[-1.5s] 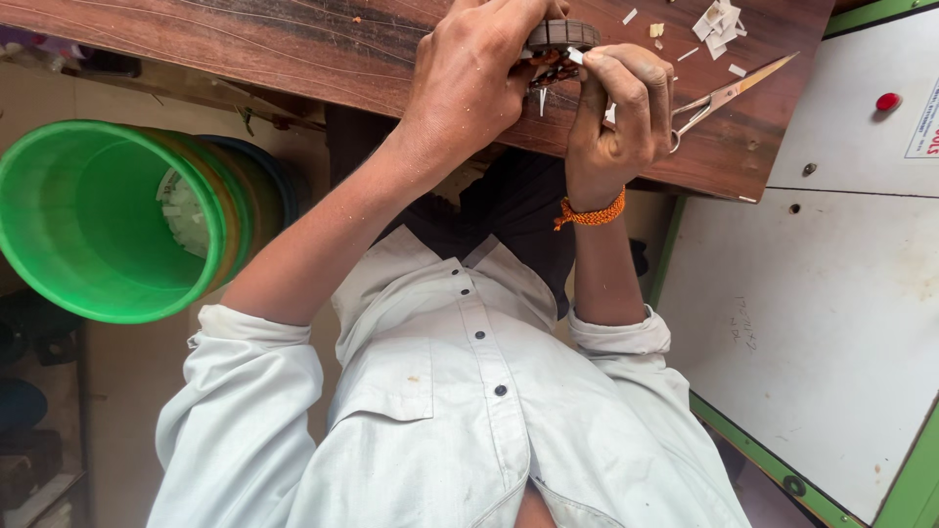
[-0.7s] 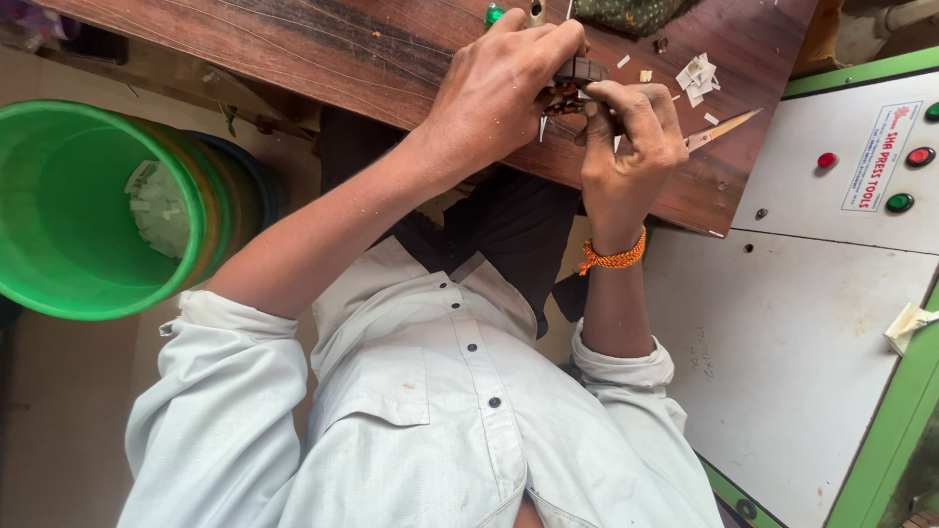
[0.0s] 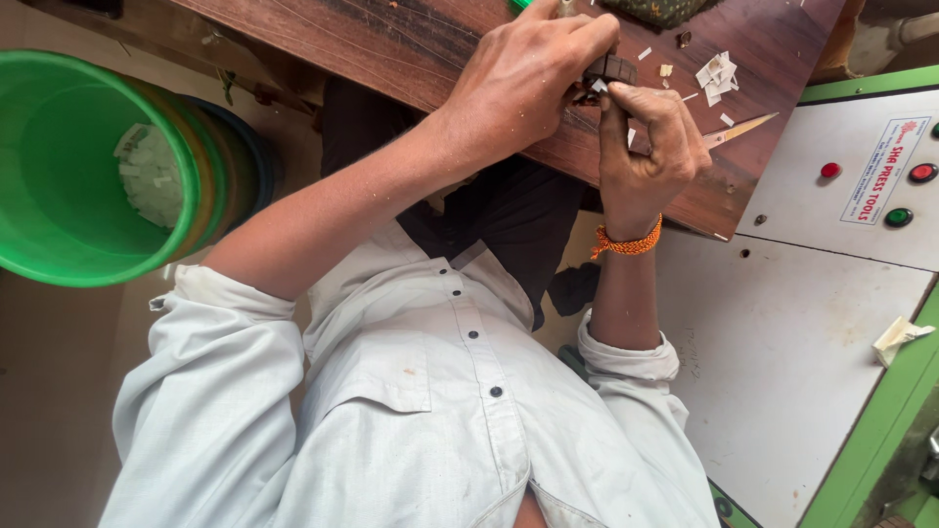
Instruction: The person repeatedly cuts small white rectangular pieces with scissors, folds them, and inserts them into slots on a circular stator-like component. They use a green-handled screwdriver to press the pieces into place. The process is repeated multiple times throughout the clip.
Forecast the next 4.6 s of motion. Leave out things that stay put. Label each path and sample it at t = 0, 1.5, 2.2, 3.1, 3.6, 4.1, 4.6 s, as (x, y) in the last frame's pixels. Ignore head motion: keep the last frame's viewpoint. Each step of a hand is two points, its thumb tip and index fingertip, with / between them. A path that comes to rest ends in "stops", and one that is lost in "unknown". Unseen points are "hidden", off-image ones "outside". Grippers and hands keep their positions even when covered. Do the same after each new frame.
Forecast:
circular stator with copper windings: (603, 76) (601, 82) (571, 79) (596, 89) stops
small folded white paper insert: (599, 85) (604, 94) (587, 93) (593, 104) stops
left hand: (563, 62)/(580, 53) (558, 76)/(585, 59) (558, 91)/(596, 55) (575, 109)/(588, 72) (566, 105)/(571, 84) (561, 106)/(568, 83) (552, 103)/(571, 77)
right hand: (607, 92)/(618, 90) (617, 97)/(622, 87) (597, 95)/(606, 94) (608, 109)/(609, 107) stops

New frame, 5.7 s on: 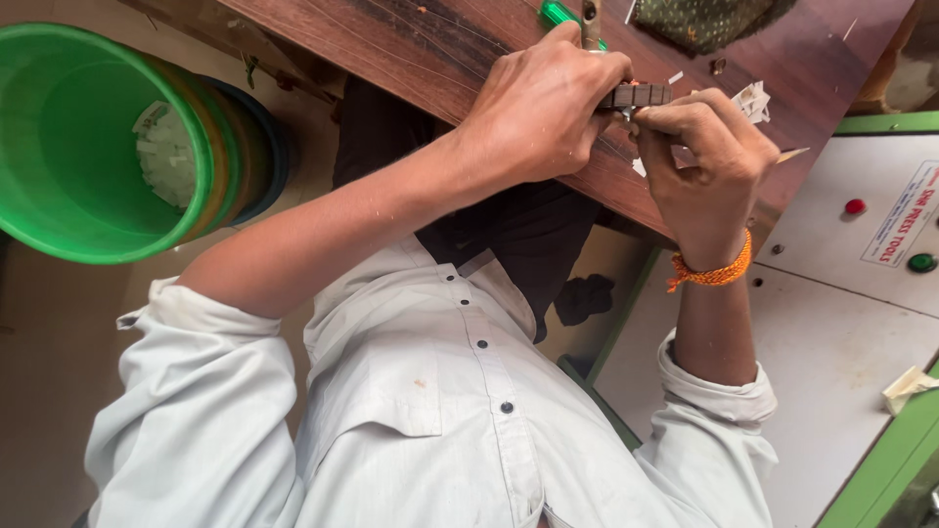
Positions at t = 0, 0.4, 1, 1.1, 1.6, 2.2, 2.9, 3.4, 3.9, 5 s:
circular stator with copper windings: (628, 97) (631, 101) (632, 106) (635, 106) (635, 102) (637, 93) (625, 94) (613, 92) (583, 107) (568, 142)
left hand: (596, 113)/(599, 86) (599, 122)/(595, 95) (606, 127)/(600, 99) (610, 126)/(603, 98) (603, 124)/(601, 92) (611, 112)/(602, 88) (605, 114)/(592, 89) (586, 112)/(610, 80) (567, 148)/(602, 78) (560, 159)/(551, 123)
right hand: (639, 114)/(645, 120) (639, 121)/(643, 122) (655, 122)/(654, 125) (657, 122)/(657, 126) (653, 119)/(655, 123) (636, 108)/(637, 112) (625, 123)/(620, 107) (610, 112)/(608, 107) (578, 133)/(621, 70) (563, 155)/(584, 120)

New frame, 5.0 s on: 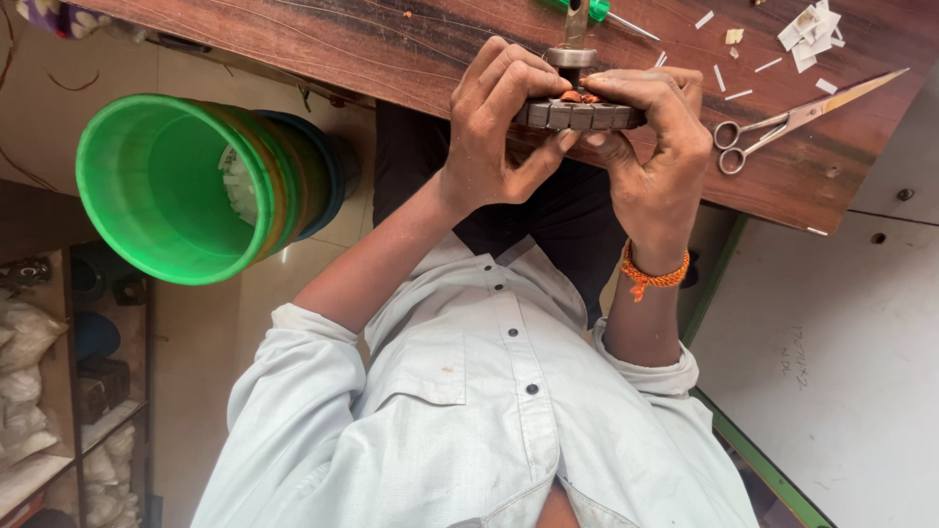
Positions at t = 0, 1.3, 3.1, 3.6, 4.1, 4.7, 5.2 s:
circular stator with copper windings: (578, 111) (591, 125) (581, 128) (567, 64) (557, 62) (559, 61) (593, 51)
green-handled screwdriver: (593, 9) (593, 9) hidden (705, 73) (673, 101) (657, 68) (698, 71)
left hand: (574, 131)/(558, 94) (588, 147)/(573, 97) (562, 158)/(569, 120) (562, 76)/(563, 35) (563, 82)/(559, 36) (567, 80)/(562, 34) (586, 55)/(599, 4)
right hand: (572, 127)/(595, 84) (588, 139)/(623, 102) unknown

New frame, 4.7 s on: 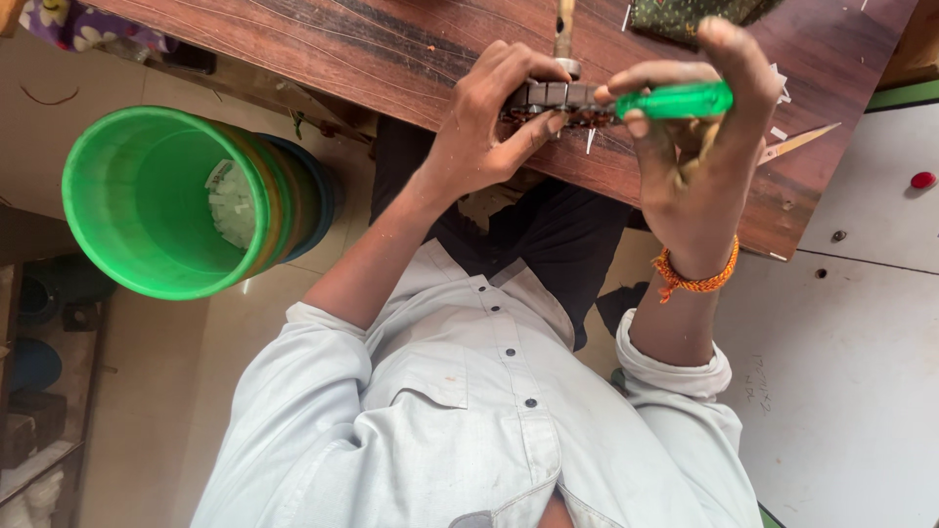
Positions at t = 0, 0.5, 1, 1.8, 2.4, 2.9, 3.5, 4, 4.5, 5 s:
circular stator with copper windings: (559, 100) (593, 91) (595, 96) (575, 102) (573, 106) (578, 99) (583, 83) (540, 65) (643, 41) (643, 41)
green-handled screwdriver: (657, 104) (689, 109) (712, 161) (710, 142) (695, 120) (658, 122) (816, 94) (678, 46) stops
left hand: (565, 117)/(563, 77) (584, 96)/(599, 54) (574, 114)/(590, 64) (569, 133)/(564, 82) (567, 141)/(565, 88) (565, 130)/(596, 42) (568, 94)/(593, 53) (521, 60)/(514, 9) (494, 17)/outside outside/(465, 4)
right hand: (636, 97)/(714, 43) (658, 102)/(772, 61) (687, 151)/(748, 133) (690, 138)/(788, 113) (664, 116)/(754, 82) (621, 124)/(685, 97) (743, 101)/(772, 77) (815, 123)/(825, 111) (751, 68)/(778, 56) (830, 65)/(893, 12)

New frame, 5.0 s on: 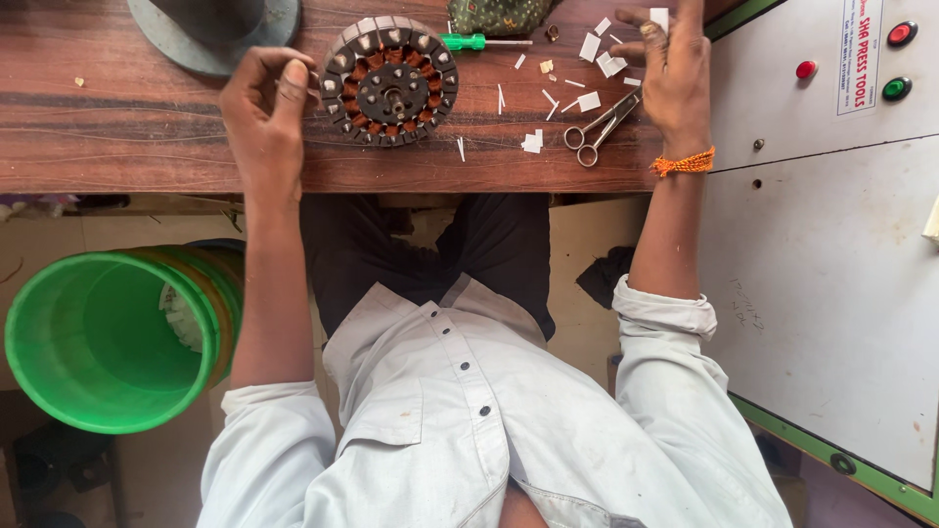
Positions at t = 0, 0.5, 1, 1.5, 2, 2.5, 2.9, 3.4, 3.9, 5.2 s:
metal scissors: (612, 119) (612, 119) (612, 119) (612, 119) (612, 119) (612, 119) (596, 131) (622, 133) (633, 162) (511, 248)
white rectangular paper pieces: (659, 19) (625, 93) (528, 183) (497, 200) (493, 210) (469, 225) (438, 227) (492, 238) (489, 223) (502, 206)
left hand: (302, 63)/(308, 69) (418, 154)/(422, 146) (530, 193)/(530, 182) (492, 203)/(493, 193) (489, 207)/(487, 202) (476, 237)/(469, 222) (456, 232)/(456, 229) (489, 233)/(494, 232) (484, 214)/(491, 203) (502, 195)/(501, 199)
right hand: (647, 8)/outside (644, 87)/(636, 86) (565, 180)/(549, 177) (505, 204)/(507, 190) (497, 203)/(505, 200) (603, 176)/(594, 179) (587, 176)/(579, 157) (623, 192)/(628, 196) (625, 205)/(639, 197) (499, 336)/(485, 301)

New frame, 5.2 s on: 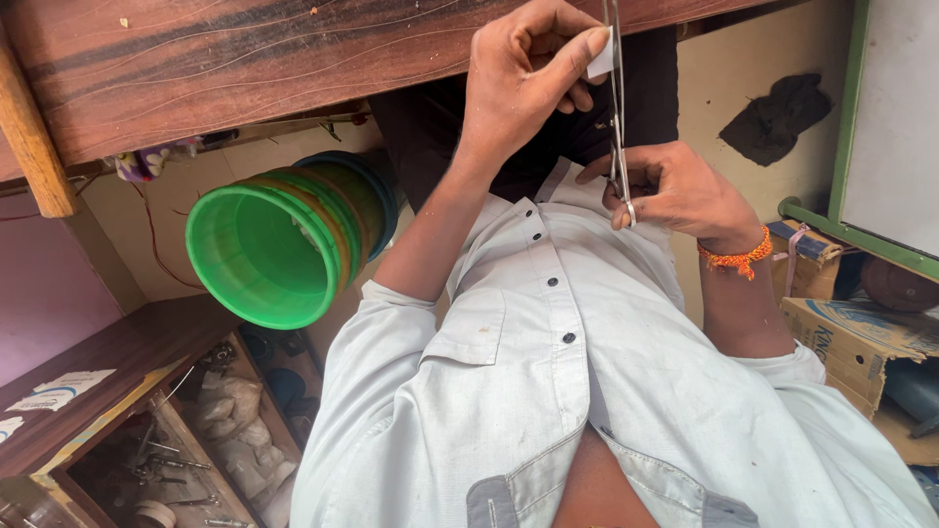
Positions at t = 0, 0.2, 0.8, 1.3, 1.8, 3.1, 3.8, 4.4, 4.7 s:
metal scissors: (618, 110) (612, 108) (749, 21) (705, 42) (734, 46) (573, 115) (674, 55) (628, 88) (580, 131)
white rectangular paper pieces: (600, 53) (593, 52) (576, 85) (589, 104) hidden (551, 53) (561, 22) (550, 31) (571, 61)
left hand: (598, 35)/(599, 41) (592, 30)/(595, 34) (578, 92)/(578, 48) (589, 109)/(589, 97) (601, 119)/(616, 101) (546, 41)/(549, 33) (539, 32)/(547, 17) (532, 30)/(535, 22) (560, 61)/(565, 25)
right hand: (607, 225)/(589, 182) (602, 217)/(589, 188) (620, 113)/(634, 54) (595, 114)/(601, 64) (604, 91)/(622, 62) (586, 222)/(580, 190) (612, 187)/(609, 142) (601, 214)/(584, 143) (587, 241)/(564, 171)

